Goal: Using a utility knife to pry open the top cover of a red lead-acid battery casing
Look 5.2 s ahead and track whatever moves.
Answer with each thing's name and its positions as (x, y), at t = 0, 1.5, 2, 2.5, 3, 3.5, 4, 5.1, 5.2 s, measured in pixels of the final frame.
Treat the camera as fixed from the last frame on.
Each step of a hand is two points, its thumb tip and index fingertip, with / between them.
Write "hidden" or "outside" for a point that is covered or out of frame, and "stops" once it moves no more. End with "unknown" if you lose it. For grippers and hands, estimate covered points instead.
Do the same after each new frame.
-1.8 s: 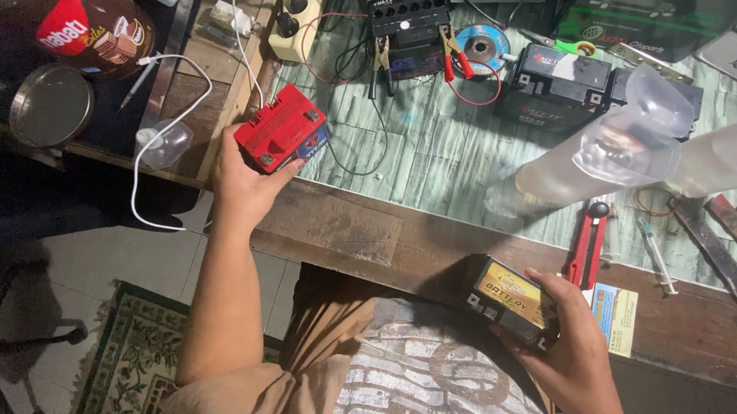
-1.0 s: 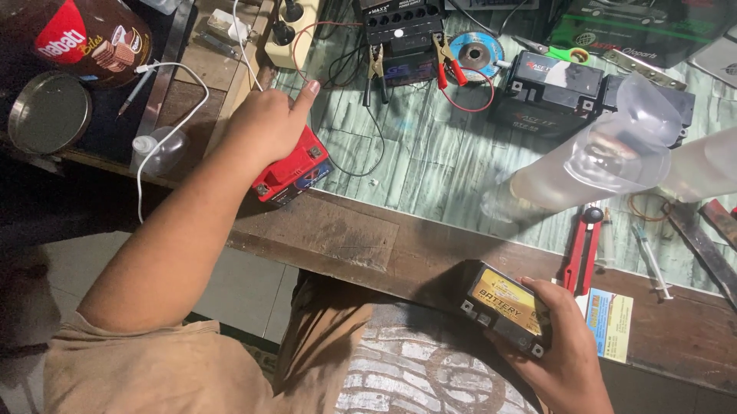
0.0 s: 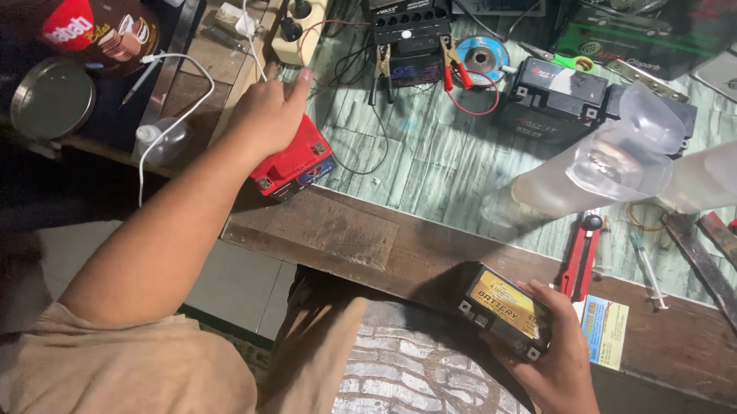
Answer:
red lead-acid battery: (296, 161) (284, 155) (286, 177) (329, 232) (506, 345) (543, 333) (530, 283) (519, 259) (520, 257)
black battery with yellow label: (504, 310) (502, 311) (498, 293) (425, 236) (414, 219) (414, 219) (413, 217) (288, 165) (290, 162)
left hand: (308, 71)/(271, 69) (290, 160)/(257, 122) (307, 205)/(255, 167) (349, 282)/(297, 207) (473, 381)/(488, 287) (484, 367)/(545, 290) (397, 253)/(403, 201) (296, 188)/(266, 138) (301, 191)/(270, 123)
right hand: (490, 344)/(531, 288) (495, 350)/(558, 284) (486, 325)/(528, 275) (418, 265)/(444, 215) (606, 348)/(597, 275) (517, 366)/(573, 304) (509, 312)/(565, 274) (501, 293)/(539, 233) (502, 290)/(536, 231)

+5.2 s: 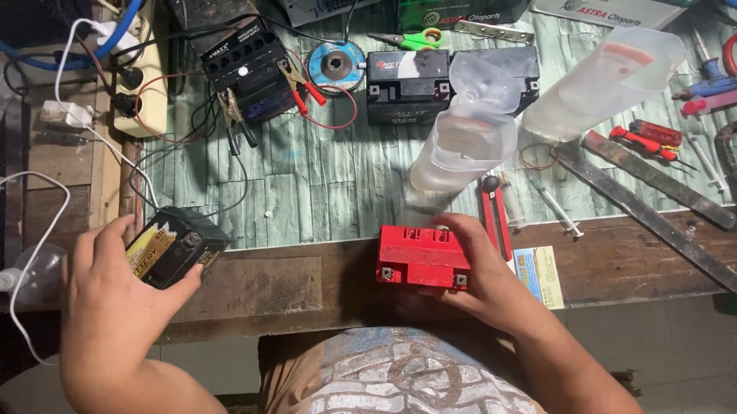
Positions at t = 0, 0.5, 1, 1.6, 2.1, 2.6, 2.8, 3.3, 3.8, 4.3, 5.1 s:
clear plastic container with flip lid: (462, 152) (462, 150) (455, 149) (544, 162) outside outside (721, 59) (715, 59) (658, 85) stops
clear plastic container with orange label: (601, 85) (601, 85) (601, 85) (601, 85) (601, 85) (601, 85) (601, 85) (601, 85) (601, 85) (597, 90) (636, 114)
left hand: (196, 273)/(129, 220) (398, 304)/(381, 182) (399, 331)/(411, 223) (412, 292)/(412, 227) stops
right hand: (425, 290)/(437, 219) (446, 193)/(497, 119) (423, 173)/(480, 120) (483, 187)/(551, 130) (702, 148)/outside (692, 70)/outside (665, 62)/outside (650, 72)/outside outside (569, 119)/(673, 71) (584, 120)/(694, 85)

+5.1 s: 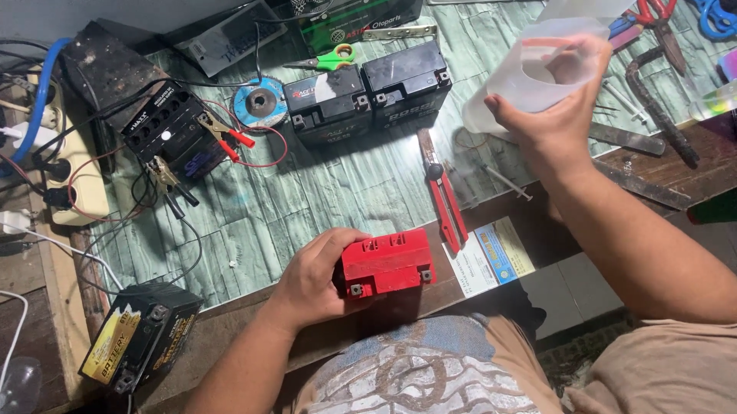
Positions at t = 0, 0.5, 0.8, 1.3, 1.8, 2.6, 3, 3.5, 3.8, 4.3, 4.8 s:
clear plastic container with orange label: (536, 78) (569, 134) (559, 140) (555, 147) (556, 147) (549, 142) stops
left hand: (384, 296)/(367, 240) (384, 291)/(369, 240) (385, 294)/(368, 239) (385, 297)/(364, 240) (382, 294)/(364, 241) (383, 296)/(362, 242) (378, 309)/(357, 241) (375, 294)/(385, 265) (379, 297)/(387, 267) (378, 309)/(361, 223) (374, 302)/(365, 241)
right hand: (486, 98)/(565, 46) (524, 148)/(595, 106) (511, 159)/(581, 116) (512, 162)/(585, 125) (513, 161)/(586, 127) (503, 158)/(572, 118) (549, 222)/(591, 207) (407, 279)/(401, 263) (407, 280)/(397, 262) (428, 235)/(441, 214) (463, 228)/(454, 182)

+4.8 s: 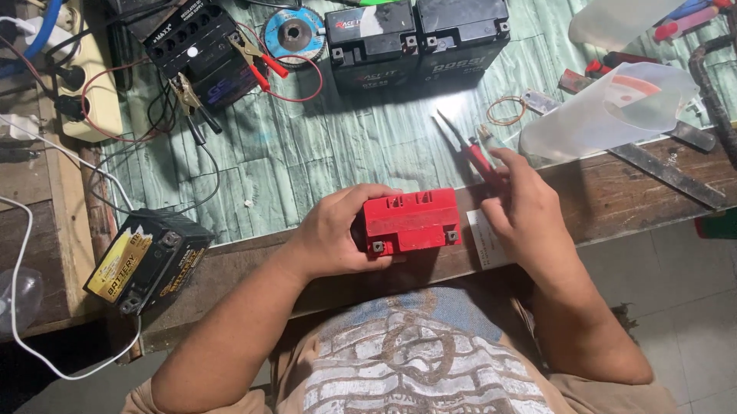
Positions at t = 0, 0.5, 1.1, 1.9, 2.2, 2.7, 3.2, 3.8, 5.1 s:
red utility knife: (479, 159) (496, 176) (489, 180) (489, 176) (487, 176) (488, 170) (486, 161) (487, 162) (579, 207)
left hand: (394, 261)/(393, 197) (396, 260)/(394, 200) (373, 220)/(403, 192) (375, 218)/(404, 194) (374, 219)/(403, 193) (375, 220)/(402, 196) (377, 217)/(404, 196) (374, 218)/(401, 198) (395, 265)/(387, 202)
right hand: (495, 197)/(494, 148) (489, 218)/(503, 161) (504, 210)/(487, 170) (504, 211)/(494, 164) (503, 210)/(495, 164) (501, 204)/(495, 158) (502, 199)/(487, 158) (510, 212)/(474, 183) (597, 239)/(613, 197)

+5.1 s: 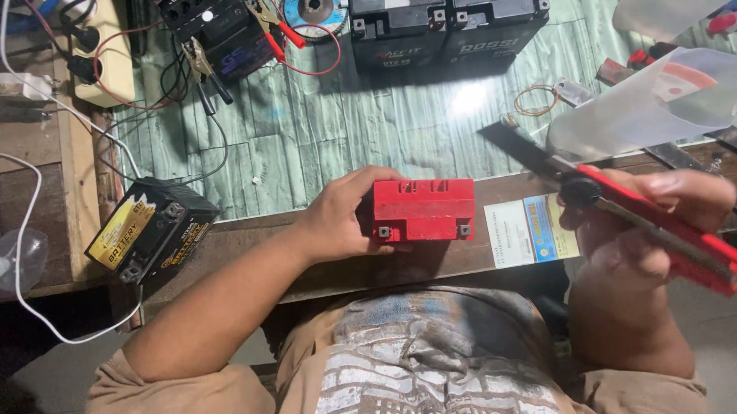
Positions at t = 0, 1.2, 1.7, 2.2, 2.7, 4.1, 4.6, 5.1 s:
red utility knife: (616, 201) (570, 201) (565, 187) (570, 223) (571, 247) (569, 223) (556, 242) (555, 250)
right hand: (635, 238)/(658, 192) (594, 202)/(563, 206) (592, 176)/(551, 201) (597, 237)/(574, 229) (554, 261)/(591, 236) (549, 228)/(556, 219) (535, 249)/(548, 234) (536, 262)/(547, 240)

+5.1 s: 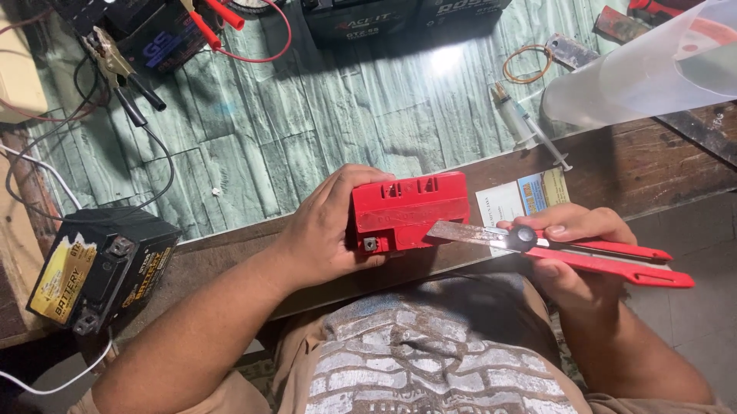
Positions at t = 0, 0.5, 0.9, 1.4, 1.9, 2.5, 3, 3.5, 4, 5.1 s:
red lead-acid battery: (411, 213) (406, 224) (407, 233) (416, 251) stops
red utility knife: (564, 251) (613, 239) (570, 222) (551, 198) (433, 218) (456, 224) (453, 233) (466, 267) (450, 285) (443, 275)
left hand: (397, 261)/(385, 182) (400, 300)/(384, 191) (389, 307)/(400, 182) (361, 257)/(355, 225) (412, 270)/(440, 193) (462, 264)/(435, 244) (457, 267)/(401, 270) (439, 308)/(435, 299) (429, 322)/(437, 322) (433, 296)/(392, 320)
right hand: (543, 265)/(554, 240) (599, 259)/(634, 224) (567, 238)/(593, 216) (602, 249)/(576, 202) (493, 274)/(489, 246) (492, 275)/(465, 206) (482, 279)/(453, 219) (473, 289)/(480, 241) (460, 302)/(469, 259) (449, 298)/(457, 253)

